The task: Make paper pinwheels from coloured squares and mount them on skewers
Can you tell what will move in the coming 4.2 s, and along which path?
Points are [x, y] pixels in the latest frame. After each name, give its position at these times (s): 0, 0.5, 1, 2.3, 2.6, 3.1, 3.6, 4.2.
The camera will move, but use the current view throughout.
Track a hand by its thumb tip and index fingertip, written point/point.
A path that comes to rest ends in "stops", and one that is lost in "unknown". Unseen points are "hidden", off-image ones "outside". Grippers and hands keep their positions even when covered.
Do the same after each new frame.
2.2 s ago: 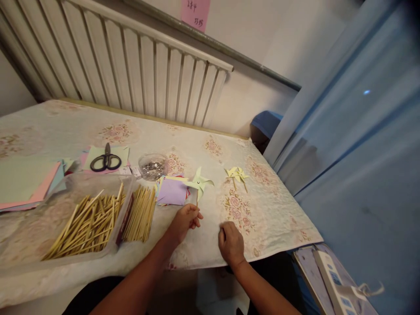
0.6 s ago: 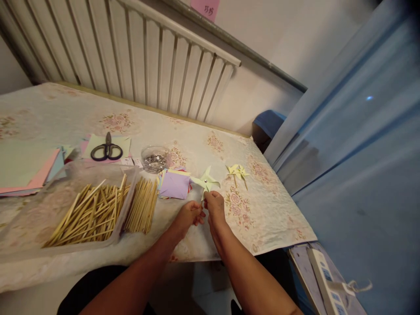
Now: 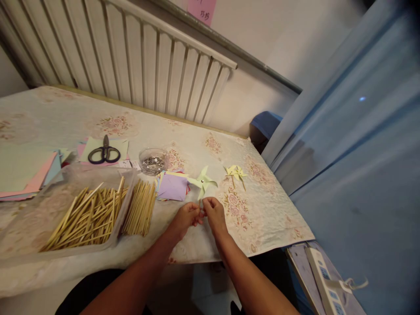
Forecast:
pale green paper pinwheel on a skewer: [202, 185] [207, 187] [211, 187] [221, 195] [256, 184] [259, 172] [256, 172] [255, 173]
left hand: [202, 210]/[199, 211] [205, 213]/[201, 214] [206, 214]/[201, 217] [199, 225]/[202, 222] stops
right hand: [204, 200]/[203, 205] [206, 213]/[203, 213] [204, 214]/[200, 212] [221, 215]/[220, 216] [256, 202]/[251, 202] [259, 188]/[256, 188] stops

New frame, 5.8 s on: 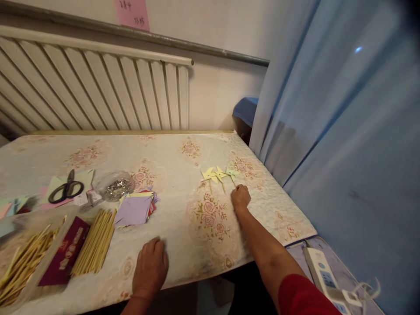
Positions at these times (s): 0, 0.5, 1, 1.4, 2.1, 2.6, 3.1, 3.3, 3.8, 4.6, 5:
left hand: [162, 250]/[164, 245] [160, 255]/[164, 250] [159, 258]/[163, 254] [152, 266]/[159, 263] [119, 274]/[125, 273] [116, 260]/[122, 260] [111, 232]/[110, 231] [115, 229]/[112, 228] [115, 227]/[116, 228] [113, 228]/[116, 231] [118, 228]/[116, 230]
right hand: [237, 189]/[237, 189] [239, 199]/[238, 196] [218, 225]/[216, 224] [211, 227]/[211, 228] [211, 228]/[211, 228] [210, 228]/[211, 227] [210, 227]/[210, 225] stops

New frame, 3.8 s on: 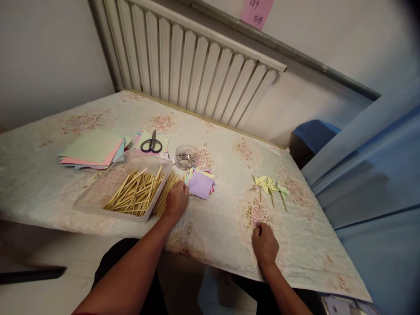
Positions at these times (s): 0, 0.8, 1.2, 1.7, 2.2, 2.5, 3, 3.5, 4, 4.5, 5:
purple paper square with diagonal cuts: [200, 185] [202, 185] [203, 185] [213, 193] [219, 230] [220, 225] [225, 241] [223, 240] [218, 237] stops
left hand: [186, 188]/[186, 189] [190, 189]/[191, 192] [193, 190]/[192, 192] [202, 205]/[201, 203] [210, 226]/[207, 220] [215, 224]/[210, 218] [217, 235]/[212, 229] [216, 229]/[212, 228] [208, 232]/[208, 224] [209, 251]/[217, 240] [209, 251]/[218, 240]
right hand: [260, 228]/[258, 225] [260, 228]/[259, 225] [260, 228]/[259, 225] [260, 228]/[258, 226] [260, 227]/[258, 225] [260, 227]/[259, 225] [260, 227]/[259, 226] [261, 230]/[258, 226] [226, 251]/[226, 233] [221, 256]/[220, 238] [221, 256]/[222, 238]

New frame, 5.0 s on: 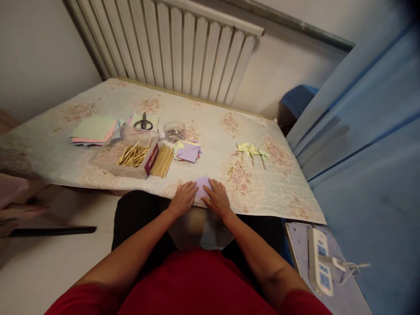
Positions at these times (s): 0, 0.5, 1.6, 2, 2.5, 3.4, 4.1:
left hand: [194, 195]/[200, 189] [193, 199]/[199, 190] [199, 198]/[203, 195] [200, 194]/[202, 194] [200, 191]/[200, 194] [202, 184]/[200, 188] [201, 183]/[200, 187]
right hand: [203, 198]/[204, 187] [220, 186]/[218, 181] [220, 185]/[218, 183] [219, 186]/[217, 183] [208, 193]/[210, 181] [208, 192]/[211, 179] [211, 186]/[212, 180]

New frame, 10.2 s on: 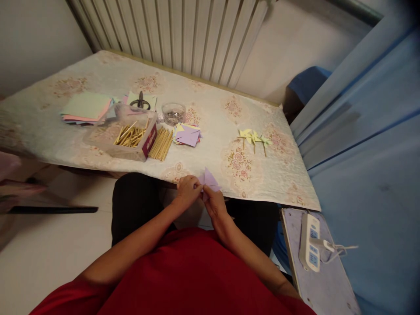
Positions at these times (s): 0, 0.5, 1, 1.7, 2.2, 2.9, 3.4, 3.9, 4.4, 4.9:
purple paper square with diagonal cuts: [208, 183] [204, 184] [203, 185] [204, 181] [203, 182] [202, 190] stops
left hand: [201, 186]/[199, 190] [192, 177]/[193, 183] [195, 181]/[197, 182] [205, 187]/[203, 184] [200, 184]/[201, 181] [200, 190]/[203, 186] [201, 192]/[204, 188] [201, 192]/[203, 187] stops

